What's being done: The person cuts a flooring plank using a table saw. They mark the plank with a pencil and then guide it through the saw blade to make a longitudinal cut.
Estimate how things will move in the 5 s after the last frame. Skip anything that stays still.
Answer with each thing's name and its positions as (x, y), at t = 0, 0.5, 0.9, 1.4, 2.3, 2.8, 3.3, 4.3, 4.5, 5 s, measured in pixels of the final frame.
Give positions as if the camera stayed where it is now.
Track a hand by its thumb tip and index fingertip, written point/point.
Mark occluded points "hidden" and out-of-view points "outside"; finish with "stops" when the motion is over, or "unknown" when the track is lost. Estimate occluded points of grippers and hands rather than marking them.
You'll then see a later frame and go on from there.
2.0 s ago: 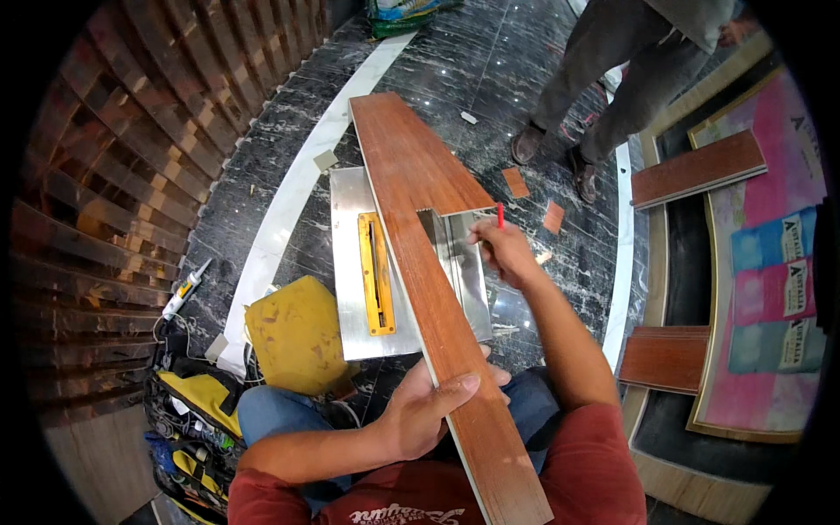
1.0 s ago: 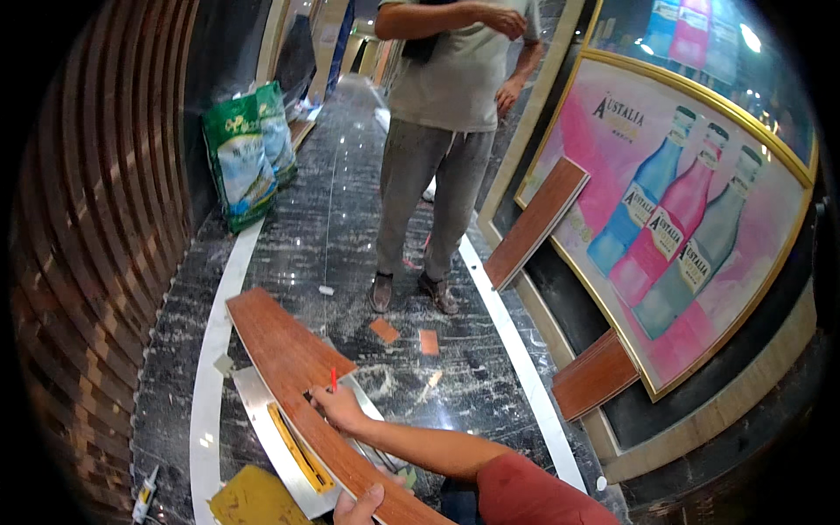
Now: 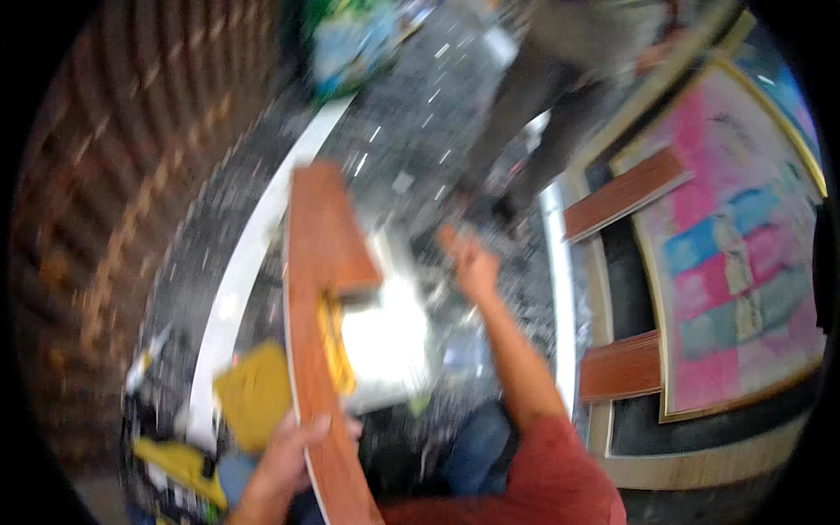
notched reddish-brown flooring plank: (310, 278) (297, 283) (301, 285) (311, 296) (309, 303) (309, 303) (309, 305) (315, 305) stops
red pencil: (386, 267) (376, 245) (367, 258) (374, 262) (363, 268) (363, 269) (363, 271) (370, 270) stops
left hand: (326, 417)/(336, 406) (322, 423)/(315, 402) (288, 350)/(266, 328) (296, 284)/(281, 266) (294, 291)/(280, 271) (294, 292)/(281, 272) (293, 294)/(281, 274) (300, 295)/(286, 275) (301, 295)/(287, 274) unknown
right hand: (457, 246)/(465, 238) (357, 249)/(368, 245) (352, 266)/(365, 262) (360, 271)/(367, 263) (349, 276)/(352, 261) (349, 283)/(352, 263) (352, 279)/(354, 262) (356, 286)/(358, 261) (356, 286)/(358, 261) (362, 272)/(362, 261)

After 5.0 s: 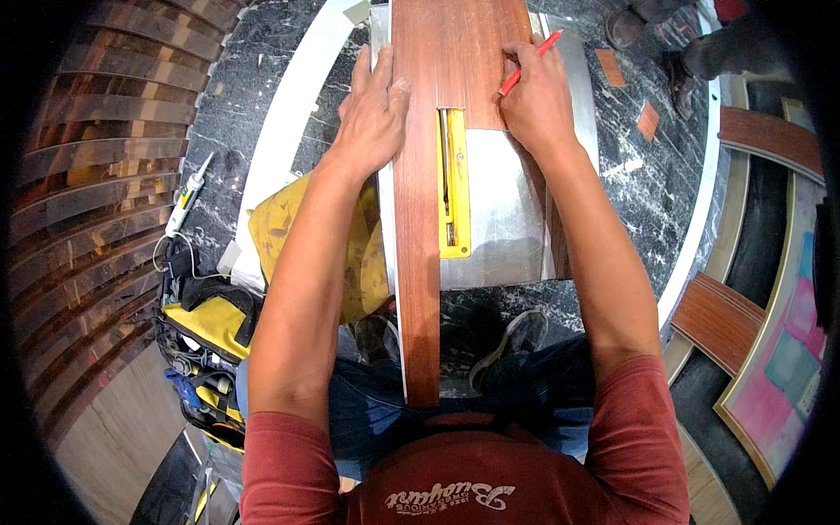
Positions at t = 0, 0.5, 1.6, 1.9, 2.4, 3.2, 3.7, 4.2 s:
notched reddish-brown flooring plank: (427, 102) (429, 103) (424, 101) (420, 101) (415, 101) (411, 100) (410, 100) (404, 101)
red pencil: (529, 64) (531, 64) (525, 66) (521, 66) (516, 65) (511, 63) stops
right hand: (509, 63)/(511, 47) (509, 64)/(511, 48) (506, 68)/(506, 51) (504, 68)/(503, 52) (488, 84)/(500, 49) (492, 69)/(494, 51) (481, 84)/(492, 51) (480, 80)/(488, 50)

